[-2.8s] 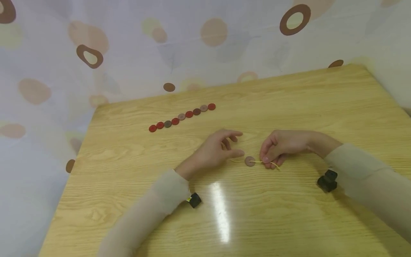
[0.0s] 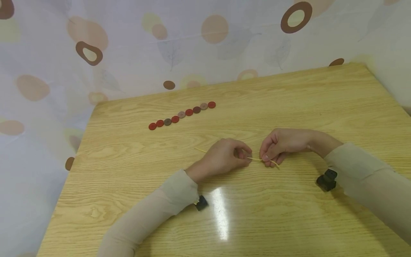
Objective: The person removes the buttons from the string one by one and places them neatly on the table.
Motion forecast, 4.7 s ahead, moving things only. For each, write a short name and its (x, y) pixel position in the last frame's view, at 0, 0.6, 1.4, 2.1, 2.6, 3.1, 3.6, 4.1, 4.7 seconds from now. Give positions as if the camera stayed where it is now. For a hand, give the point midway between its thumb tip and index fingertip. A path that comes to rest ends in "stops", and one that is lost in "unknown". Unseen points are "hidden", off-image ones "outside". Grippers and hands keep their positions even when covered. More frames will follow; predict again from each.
light brown button: (247, 157) (245, 157) (243, 156) (238, 155) (234, 152) (230, 152) (228, 152) (225, 151) (222, 150)
yellow string: (255, 159) (254, 158) (252, 158) (248, 157) (244, 155) (240, 155) (237, 155) (235, 154) (233, 154)
left hand: (253, 157) (251, 157) (249, 156) (245, 154) (240, 152) (236, 151) (234, 151) (232, 151) (228, 150)

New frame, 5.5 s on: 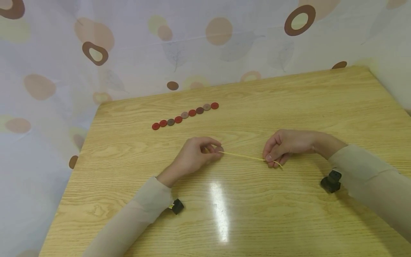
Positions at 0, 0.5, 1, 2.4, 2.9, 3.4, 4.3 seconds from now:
light brown button: (219, 151) (216, 150) (213, 150) (199, 147) (198, 148) (194, 148) (191, 149)
left hand: (226, 150) (222, 150) (219, 149) (206, 147) (204, 148) (201, 148) (198, 147)

